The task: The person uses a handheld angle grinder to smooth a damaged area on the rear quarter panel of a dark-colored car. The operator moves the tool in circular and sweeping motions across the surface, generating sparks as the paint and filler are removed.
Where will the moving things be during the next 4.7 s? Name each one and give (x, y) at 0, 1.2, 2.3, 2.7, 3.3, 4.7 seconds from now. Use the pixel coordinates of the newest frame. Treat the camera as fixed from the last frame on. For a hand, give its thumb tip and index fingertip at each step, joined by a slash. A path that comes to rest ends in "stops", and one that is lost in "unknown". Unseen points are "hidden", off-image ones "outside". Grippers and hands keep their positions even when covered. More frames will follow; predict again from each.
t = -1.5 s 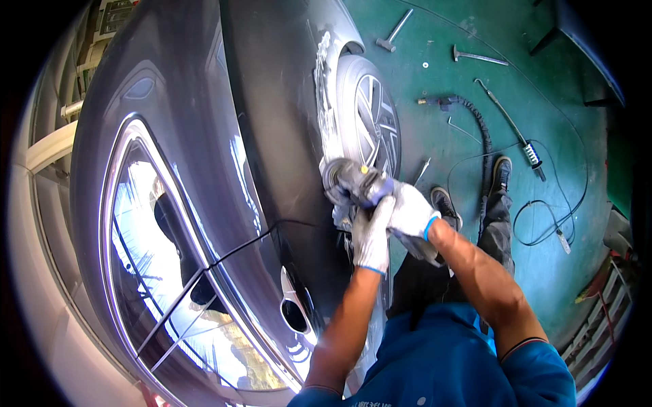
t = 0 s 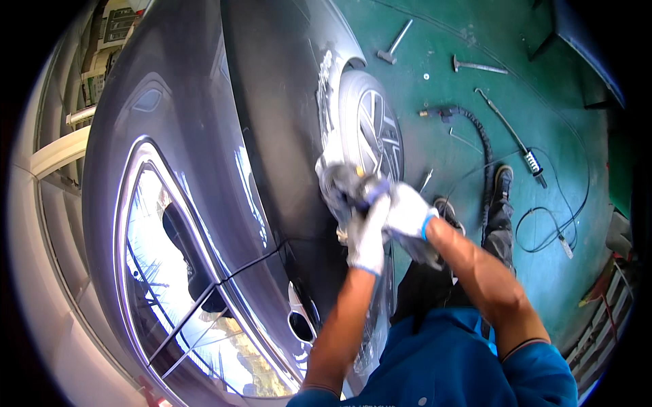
blue and gray angle grinder: (372, 192) (363, 200) (370, 173) (371, 180) (371, 171) (376, 198)
left hand: (382, 200)/(380, 194) (376, 210)/(374, 202) (381, 188)/(379, 184) (382, 187)/(377, 182) (378, 177)/(379, 174) (386, 203)/(379, 194)
right hand: (370, 215)/(372, 199) (368, 223)/(373, 203) (367, 204)/(367, 188) (370, 204)/(372, 189) (372, 199)/(373, 190) (376, 222)/(377, 201)

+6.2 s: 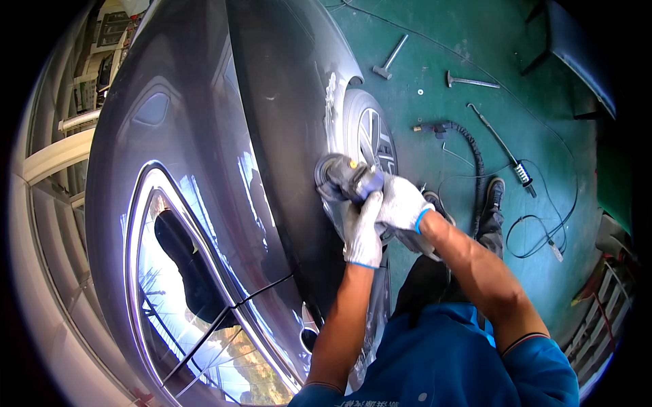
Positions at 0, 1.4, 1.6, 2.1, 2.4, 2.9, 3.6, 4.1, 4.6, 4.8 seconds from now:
blue and gray angle grinder: (366, 184) (368, 201) (379, 232) (375, 205) (388, 210) (384, 189) (410, 138) (414, 162) (354, 172) (363, 205)
left hand: (377, 199)/(373, 187) (377, 210)/(373, 201) (391, 236)/(388, 230) (385, 216)/(381, 207) (392, 219)/(390, 209) (390, 199)/(388, 188) (315, 128)/(298, 93) (391, 237)/(385, 222) (370, 181)/(371, 180) (375, 201)/(376, 199)
right hand: (368, 211)/(372, 191) (373, 227)/(374, 211) (385, 255)/(381, 233) (379, 232)/(381, 213) (386, 235)/(393, 218) (381, 216)/(386, 200) (403, 154)/(403, 140) (404, 186)/(401, 167) (363, 205)/(365, 189) (367, 218)/(363, 196)

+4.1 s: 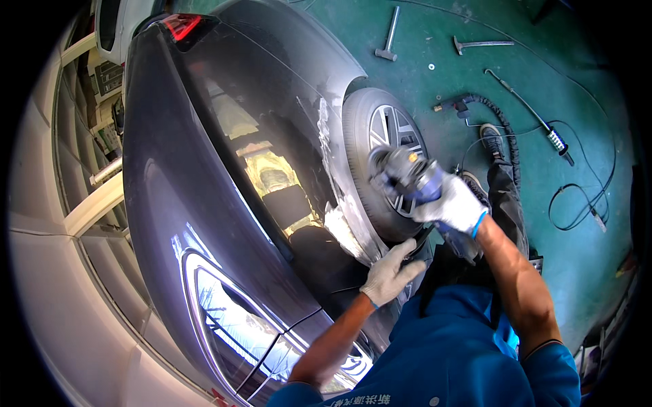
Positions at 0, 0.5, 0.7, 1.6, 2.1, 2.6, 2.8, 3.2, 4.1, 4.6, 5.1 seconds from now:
blue and gray angle grinder: (425, 185) (368, 201) (380, 234) (381, 223) (371, 204) (387, 232) (358, 191) (367, 208) (360, 194) (368, 207) (362, 183)
left hand: (411, 261)/(408, 241) (381, 215)/(386, 205) (389, 233)/(394, 224) (389, 226)/(392, 214) (385, 222)/(388, 209) (396, 236)/(399, 227) (370, 205)/(377, 195) (379, 222)/(384, 209) (371, 204)/(377, 194) (377, 212)/(380, 199) (375, 194)/(376, 184)
right hand: (415, 217)/(414, 190) (381, 232)/(384, 211) (385, 248)/(382, 222) (386, 242)/(389, 217) (384, 236)/(387, 209) (390, 252)/(390, 219) (372, 221)/(376, 200) (378, 238)/(379, 209) (366, 220)/(374, 197) (373, 226)/(385, 202) (374, 217)/(380, 193)

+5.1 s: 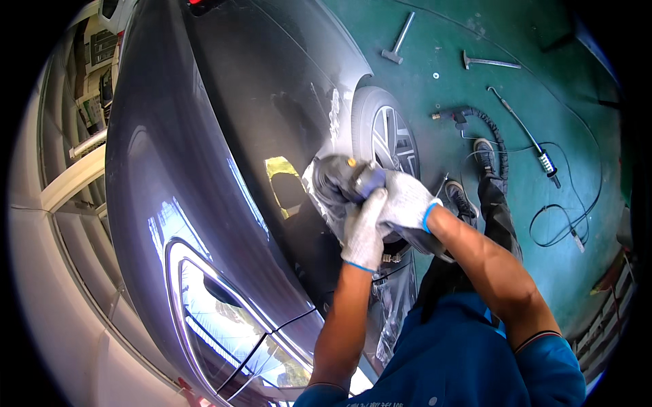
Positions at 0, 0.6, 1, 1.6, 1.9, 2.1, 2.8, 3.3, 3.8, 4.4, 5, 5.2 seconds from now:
blue and gray angle grinder: (367, 182) (379, 203) (373, 177) (379, 185) (381, 177) (381, 182) (374, 170) (381, 192) (371, 164) (378, 159) (377, 172) (378, 171)
left hand: (382, 195)/(381, 185) (390, 206)/(388, 197) (386, 187)/(387, 182) (388, 191)/(390, 184) (392, 186)/(393, 178) (392, 188)/(393, 183) (377, 177)/(385, 177) (386, 190)/(390, 188) (380, 179)/(382, 170) (387, 170)/(384, 157) (384, 185)/(386, 175) (382, 177)/(384, 173)
right hand: (375, 218)/(381, 194) (382, 226)/(388, 208) (380, 211)/(386, 195) (383, 216)/(391, 198) (387, 210)/(396, 191) (388, 213)/(395, 195) (375, 200)/(375, 192) (380, 212)/(378, 198) (380, 196)/(388, 177) (381, 188)/(394, 170) (383, 202)/(390, 183) (380, 201)/(384, 187)

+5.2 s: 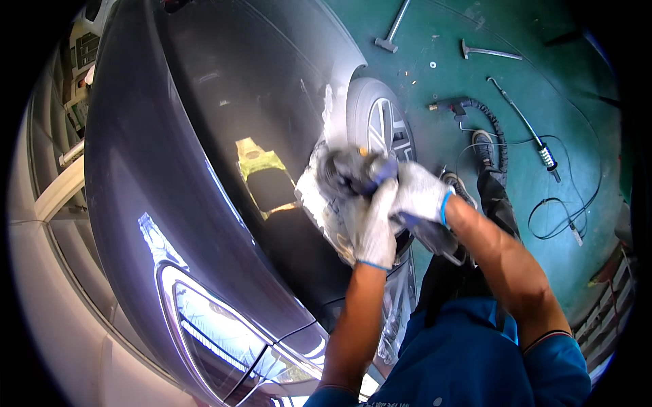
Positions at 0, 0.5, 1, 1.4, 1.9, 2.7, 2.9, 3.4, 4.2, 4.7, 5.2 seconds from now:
blue and gray angle grinder: (379, 174) (384, 198) (390, 217) (387, 207) (391, 227) (388, 224) (381, 213) (364, 174) (380, 164) (370, 182) (376, 188)
left hand: (384, 183)/(385, 176) (398, 216)/(399, 207) (402, 224)/(403, 216) (400, 224)/(401, 213) (402, 235)/(401, 224) (401, 245)/(399, 231) (394, 234)/(390, 218) (380, 200)/(373, 183) (391, 183)/(377, 165) (387, 196)/(383, 183) (381, 202)/(386, 191)
right hand: (381, 207)/(385, 190) (394, 235)/(395, 214) (397, 244)/(398, 220) (396, 243)/(399, 219) (400, 254)/(399, 224) (392, 258)/(392, 227) (386, 244)/(386, 217) (373, 213)/(379, 183) (386, 200)/(388, 166) (385, 209)/(384, 173) (383, 213)/(387, 182)

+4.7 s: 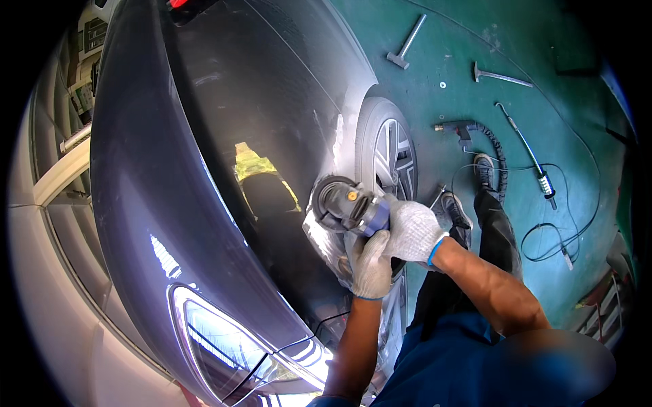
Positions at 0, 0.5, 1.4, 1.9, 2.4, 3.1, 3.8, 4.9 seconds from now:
blue and gray angle grinder: (371, 216) (376, 221) (377, 194) (380, 206) (371, 204) (418, 194) (475, 186) (360, 206)
left hand: (386, 231)/(383, 217) (380, 236)/(386, 224) (384, 210)/(387, 205) (385, 211)/(385, 204) (375, 229)/(377, 210) (340, 243)/(309, 212) (312, 244)/(306, 194) (372, 220)/(375, 208)
right hand: (383, 242)/(385, 206) (381, 246)/(387, 215) (378, 232)/(381, 208) (376, 223)/(380, 211) (372, 238)/(376, 207) (402, 225)/(407, 203) (465, 208)/(466, 193) (367, 229)/(378, 215)

